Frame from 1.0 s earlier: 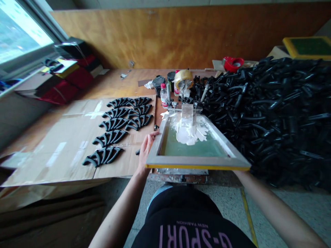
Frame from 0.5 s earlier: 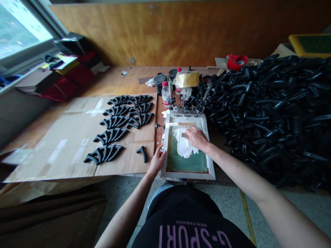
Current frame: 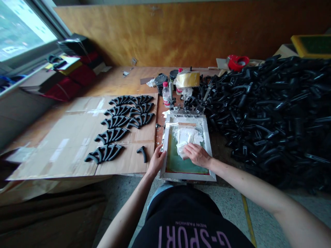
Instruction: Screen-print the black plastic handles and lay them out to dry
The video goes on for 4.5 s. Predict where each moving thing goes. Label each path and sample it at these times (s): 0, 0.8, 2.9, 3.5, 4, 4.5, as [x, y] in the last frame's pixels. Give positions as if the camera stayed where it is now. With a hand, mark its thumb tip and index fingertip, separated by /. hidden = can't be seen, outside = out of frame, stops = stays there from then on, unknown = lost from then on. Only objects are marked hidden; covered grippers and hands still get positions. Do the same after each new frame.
screen-printing frame with yellow edge: [188, 147] [208, 110] [192, 147] [187, 147] [188, 147] [207, 115]
ink-covered squeegee: [188, 149] [190, 98] [190, 98] [190, 149] [188, 141] [190, 101]
black plastic handle: hidden [189, 147] [140, 154] stops
left hand: [166, 151]/[163, 146] [151, 111]/[160, 112] [159, 139]/[162, 137] [166, 151]/[162, 144] [166, 150]/[162, 143] [151, 109]/[161, 113]
right hand: [189, 152]/[185, 153] [194, 145]/[198, 145] unknown

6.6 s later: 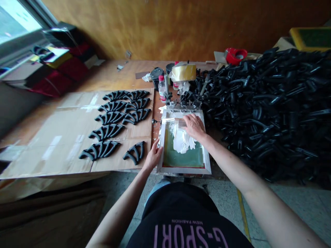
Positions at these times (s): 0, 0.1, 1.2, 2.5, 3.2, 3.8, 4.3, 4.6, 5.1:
screen-printing frame with yellow edge: [184, 142] [184, 142] [196, 119] [195, 102] [187, 140] [184, 142] [184, 142] [191, 129] [210, 99]
ink-covered squeegee: [183, 123] [183, 121] [186, 101] [186, 101] [186, 101] [186, 146] [186, 139] [188, 105] hidden
black plastic handle: hidden hidden [186, 143] [131, 157] [124, 160] stops
black plastic handle: hidden hidden hidden [201, 139] hidden hidden hidden hidden [182, 138]
left hand: [162, 147]/[159, 140] [162, 147]/[159, 141] [141, 109]/[155, 113] [136, 146]/[136, 153] [154, 134]/[159, 133] [162, 149]/[159, 142] [162, 148]/[158, 141] [142, 121]/[155, 122] [169, 137]/[174, 141]

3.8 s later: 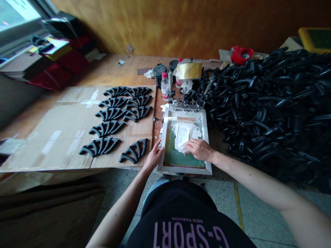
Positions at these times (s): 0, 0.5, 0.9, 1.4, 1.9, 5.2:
screen-printing frame with yellow edge: [185, 141] [186, 141] [195, 131] [216, 104] stops
ink-covered squeegee: [188, 146] [188, 140] [194, 90] stops
black plastic handle: hidden hidden hidden [182, 138] [111, 170] hidden
left hand: [163, 148]/[161, 141] [164, 147]/[160, 140] [145, 120]/[158, 121] [172, 137]/[177, 141] [121, 164]/[127, 168] unknown
right hand: [190, 147]/[188, 149] [184, 143]/[183, 140] [215, 106]/[214, 107] [187, 140]/[189, 142] [140, 152]/[143, 149] [206, 190]/[204, 187]

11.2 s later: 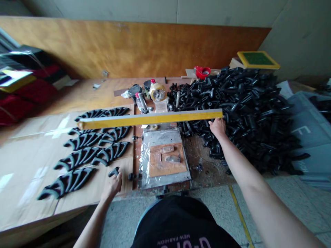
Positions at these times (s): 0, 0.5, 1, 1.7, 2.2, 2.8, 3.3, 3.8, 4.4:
screen-printing frame with yellow edge: [153, 120] [153, 120] [168, 153] [166, 155] [163, 147] [154, 121] [154, 121] [154, 121] [159, 155]
ink-covered squeegee: [161, 107] [161, 107] [161, 107] [166, 155] [167, 125] [162, 106] stops
black plastic handle: hidden [166, 155] hidden hidden hidden [161, 152] [140, 164] [104, 184] [104, 184]
right hand: [210, 121]/[214, 119] [178, 151]/[170, 148] unknown

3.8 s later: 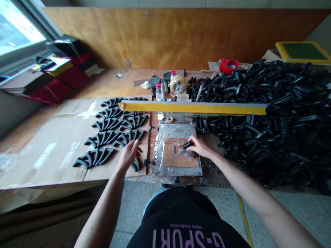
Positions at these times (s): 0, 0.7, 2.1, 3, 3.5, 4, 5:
screen-printing frame with yellow edge: [191, 109] [183, 145] [185, 133] [189, 110] [189, 110] [181, 148] [179, 149]
ink-covered squeegee: [183, 99] [183, 99] [183, 99] [183, 99] [183, 99] [183, 99] [181, 133]
black plastic handle: [188, 145] hidden hidden [122, 172] [125, 166] stops
left hand: [140, 141]/[141, 146] [152, 142]/[156, 140] [139, 123]/[152, 125] [129, 167]/[132, 173] [135, 133]/[139, 137] [152, 146]/[156, 144] [157, 152]/[155, 146]
right hand: [189, 148]/[188, 142] [205, 128]/[202, 126] [202, 115]/[202, 116] [222, 118]/[224, 116] [191, 148]/[185, 145] [203, 134]/[202, 132] [178, 140]/[175, 132]

